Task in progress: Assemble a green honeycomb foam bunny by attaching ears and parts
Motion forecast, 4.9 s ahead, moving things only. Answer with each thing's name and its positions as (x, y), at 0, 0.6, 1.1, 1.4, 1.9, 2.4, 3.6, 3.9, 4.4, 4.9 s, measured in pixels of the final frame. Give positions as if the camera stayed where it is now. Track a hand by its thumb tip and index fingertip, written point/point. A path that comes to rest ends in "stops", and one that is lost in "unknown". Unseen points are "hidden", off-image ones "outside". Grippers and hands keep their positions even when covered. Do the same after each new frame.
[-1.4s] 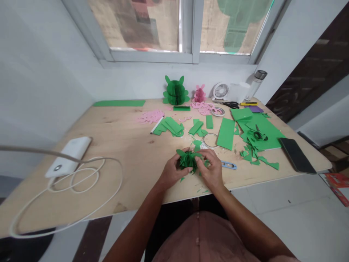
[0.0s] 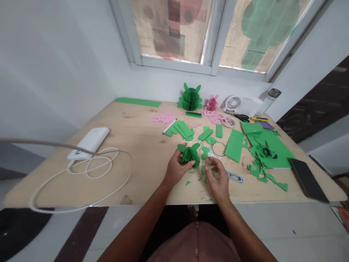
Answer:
green honeycomb foam bunny: (190, 156) (188, 156) (185, 151) (185, 140) (187, 138) (188, 140) (192, 148) stops
left hand: (194, 161)/(187, 144) (192, 162)/(185, 145) (189, 156)/(182, 141) (189, 144)/(184, 131) (189, 141)/(186, 132) (190, 143)/(187, 133) (197, 156)/(195, 139) (196, 158)/(196, 138) (193, 159)/(193, 136) (194, 155)/(194, 139)
right hand: (207, 167)/(208, 158) (201, 174)/(202, 165) (202, 175)/(203, 166) (201, 175)/(202, 167) (201, 176)/(201, 169) (201, 177)/(201, 170) (203, 176)/(198, 175) (225, 173)/(221, 170) (230, 175)/(229, 171) (229, 162)/(227, 158)

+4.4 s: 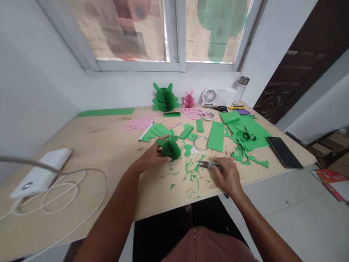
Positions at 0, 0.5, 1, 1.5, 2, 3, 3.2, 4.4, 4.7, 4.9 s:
left hand: (172, 159)/(170, 136) (173, 155)/(172, 138) (175, 155)/(175, 139) (175, 154)/(175, 139) (175, 154)/(175, 139) (175, 154)/(174, 148) (175, 154)/(175, 145) (169, 158)/(169, 135) stops
right hand: (214, 166)/(213, 162) (209, 153)/(208, 149) (177, 140)/(175, 138) (175, 140)/(172, 142) (174, 142)/(171, 143) (167, 142)/(166, 144) (167, 141)/(165, 142) (178, 155)/(179, 139) (194, 148)/(194, 138) (202, 149)/(201, 144)

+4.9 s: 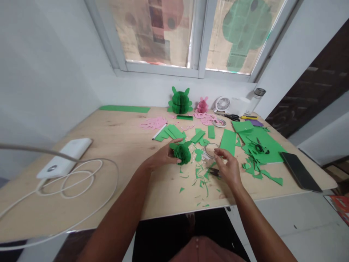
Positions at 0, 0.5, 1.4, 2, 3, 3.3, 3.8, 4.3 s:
left hand: (183, 162)/(184, 139) (182, 161)/(184, 141) (182, 161)/(184, 141) (182, 161)/(185, 141) (183, 160)/(185, 142) (183, 161)/(185, 142) (184, 162)/(185, 143) (185, 160)/(185, 147)
right hand: (216, 156)/(214, 151) (209, 157)/(205, 154) (200, 153)/(199, 151) (201, 153)/(201, 152) (203, 149)/(201, 145) (199, 146)/(199, 141) (200, 143)/(203, 144) (198, 145)/(201, 146)

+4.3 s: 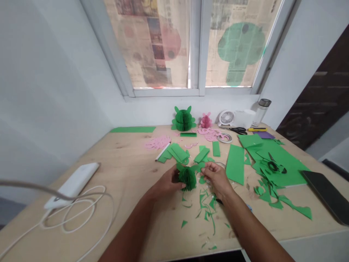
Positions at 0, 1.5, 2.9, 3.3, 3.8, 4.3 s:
green honeycomb foam bunny: (187, 177) (183, 173) (185, 174) (184, 173) (184, 172) (184, 169)
left hand: (187, 187)/(188, 170) (185, 183)/(188, 168) (184, 183)/(186, 169) (184, 182)/(187, 168) (186, 179)/(188, 165) (185, 174)/(185, 164)
right hand: (201, 169)/(204, 168) (198, 170)/(200, 170) (196, 173)/(196, 172) (195, 174)/(195, 173) (195, 175)/(196, 173) (195, 174)/(195, 170)

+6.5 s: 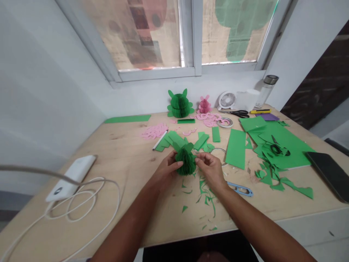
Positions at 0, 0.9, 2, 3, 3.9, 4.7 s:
left hand: (184, 163)/(185, 152) (177, 157)/(179, 148) (177, 156)/(185, 150) (183, 160)/(180, 146) (186, 161)/(181, 147) (189, 164)/(184, 149)
right hand: (195, 159)/(194, 160) (199, 156)/(199, 155) (196, 158)/(197, 157) (200, 155)/(200, 154) (202, 156)/(200, 154) (199, 158)/(197, 156)

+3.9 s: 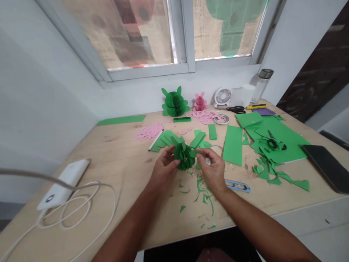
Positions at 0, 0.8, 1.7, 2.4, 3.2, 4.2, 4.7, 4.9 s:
left hand: (181, 160)/(176, 147) (184, 164)/(179, 148) (186, 166)/(184, 150) stops
right hand: (198, 154)/(196, 153) (195, 157)/(193, 155) stops

